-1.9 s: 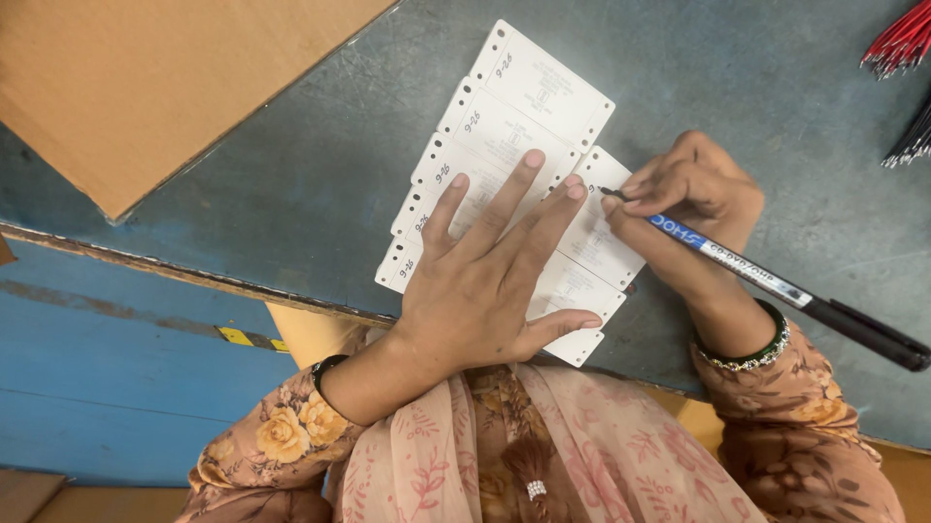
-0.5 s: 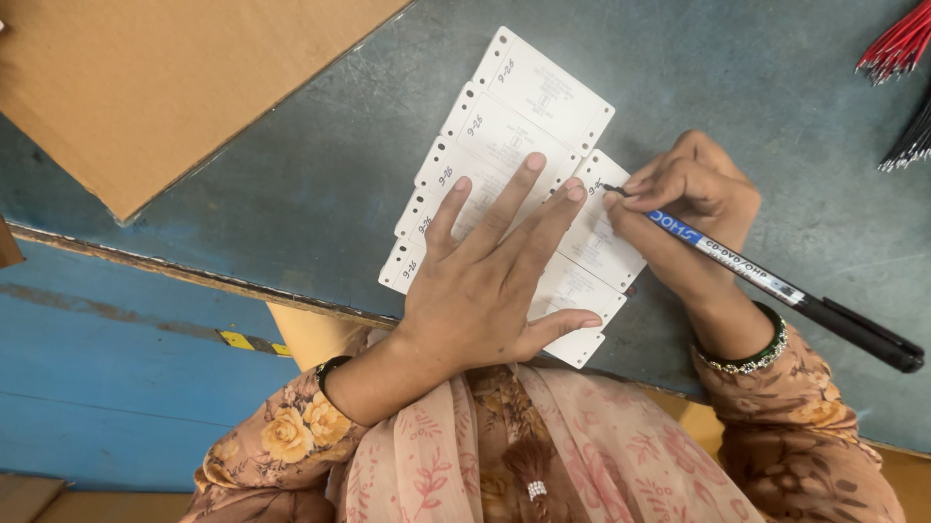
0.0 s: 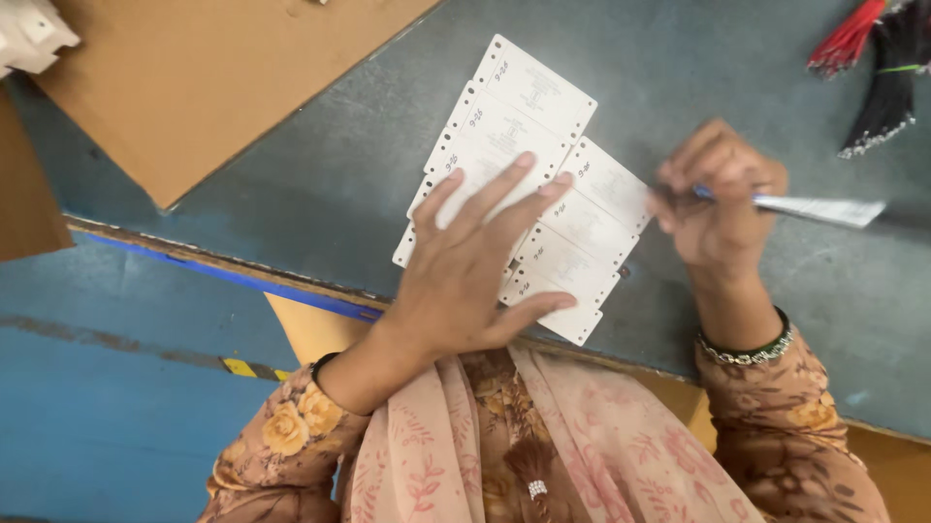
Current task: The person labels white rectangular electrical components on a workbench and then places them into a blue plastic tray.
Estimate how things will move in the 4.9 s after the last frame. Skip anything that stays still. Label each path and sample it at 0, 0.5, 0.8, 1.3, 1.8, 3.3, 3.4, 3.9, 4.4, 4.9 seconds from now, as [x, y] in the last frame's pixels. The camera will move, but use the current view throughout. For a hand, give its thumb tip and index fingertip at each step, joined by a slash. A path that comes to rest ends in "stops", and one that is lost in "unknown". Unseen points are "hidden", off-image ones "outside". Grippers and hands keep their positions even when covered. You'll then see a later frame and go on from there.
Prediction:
black marker pen with blue and white label: [807, 209] [548, 312] [688, 269] [643, 269] [592, 286] [698, 135] stops
black marker cap: [911, 218] [495, 316] [434, 296] [480, 299] [496, 305] [665, 182] stops
blue plastic tray: [233, 276] [233, 276] [233, 276] [233, 276] [233, 276] hidden hidden [215, 271] [100, 290] outside
left hand: [575, 298]/[551, 183] [468, 383]/[455, 357] [423, 369]/[429, 341] [478, 377]/[490, 342] [491, 377]/[501, 356] [386, 312]/[390, 303] [373, 303]/[379, 293] [325, 301]/[333, 278] [272, 232]/[286, 194] [225, 433]/[267, 402]
right hand: [710, 164]/[690, 193] [565, 391]/[599, 367] [636, 370]/[630, 348] [624, 357]/[619, 341] [555, 361]/[553, 348] [615, 221]/[665, 178] [613, 214]/[664, 169] [604, 208]/[664, 163] [589, 220]/[650, 172] [568, 222]/[632, 168]

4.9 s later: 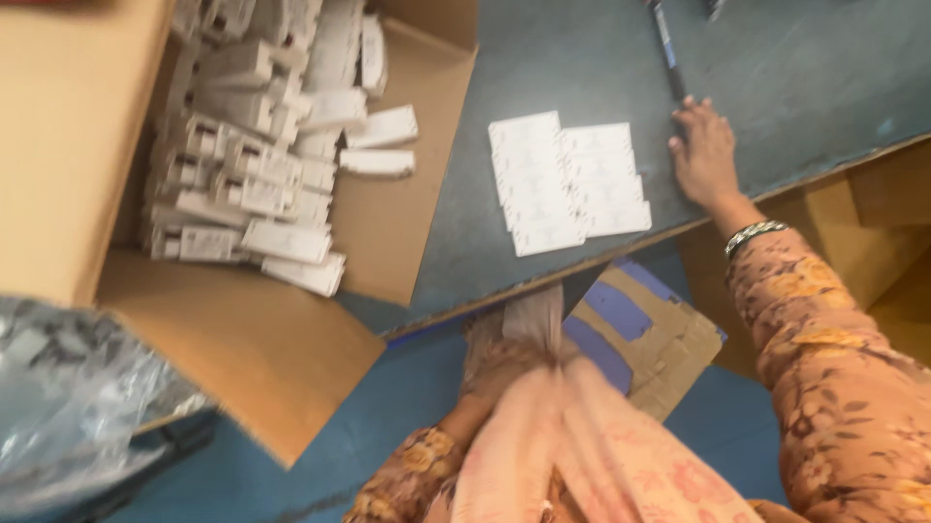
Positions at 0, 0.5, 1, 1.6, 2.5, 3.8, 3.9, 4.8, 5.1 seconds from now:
blue plastic tray: [436, 333] [442, 335] [486, 326] [528, 354] [524, 344] [533, 334] [535, 334] [507, 331] [487, 330]
white rectangular electrical component: [595, 139] [595, 139] [620, 99] [648, 167] hidden hidden hidden hidden hidden
white rectangular electrical component: [599, 166] [599, 166] [614, 133] [630, 194] hidden hidden hidden hidden hidden
white rectangular electrical component: [607, 192] [607, 192] [620, 160] [622, 219] hidden hidden hidden hidden hidden
white rectangular electrical component: [615, 219] [615, 219] [638, 182] [628, 243] hidden hidden hidden hidden hidden
left hand: [560, 345]/[562, 332] [481, 377]/[489, 360] [531, 329]/[513, 271] [552, 345]/[555, 334] [561, 342]/[562, 331] [563, 333]/[559, 318] [563, 336]/[561, 327] [426, 330]/[399, 318] [397, 347]/[380, 343]
right hand: [645, 113]/[654, 70] [597, 267]/[573, 131] [634, 243]/[562, 129] [600, 282]/[603, 177] [529, 329]/[510, 257] [544, 355]/[516, 332] [549, 364]/[527, 344] [531, 240]/[533, 218] [516, 236]/[516, 206]

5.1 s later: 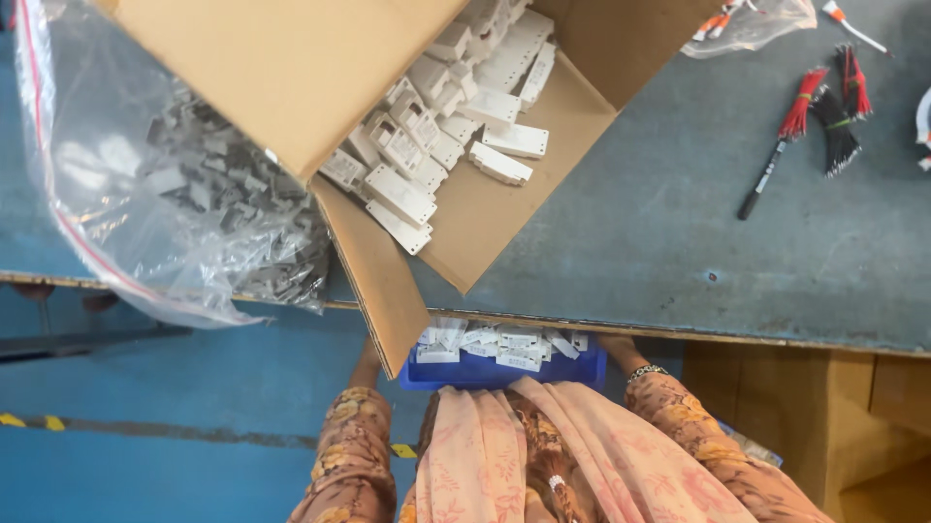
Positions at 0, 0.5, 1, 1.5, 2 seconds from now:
blue plastic tray: [502, 349] [499, 373] [444, 445] outside outside
left hand: [412, 326]/[397, 316] [423, 338]/[404, 328] [378, 508]/[359, 516] outside outside
right hand: [563, 281]/[572, 255] [556, 323]/[572, 302] [472, 381]/[497, 360] outside/[287, 484] outside/[4, 483]

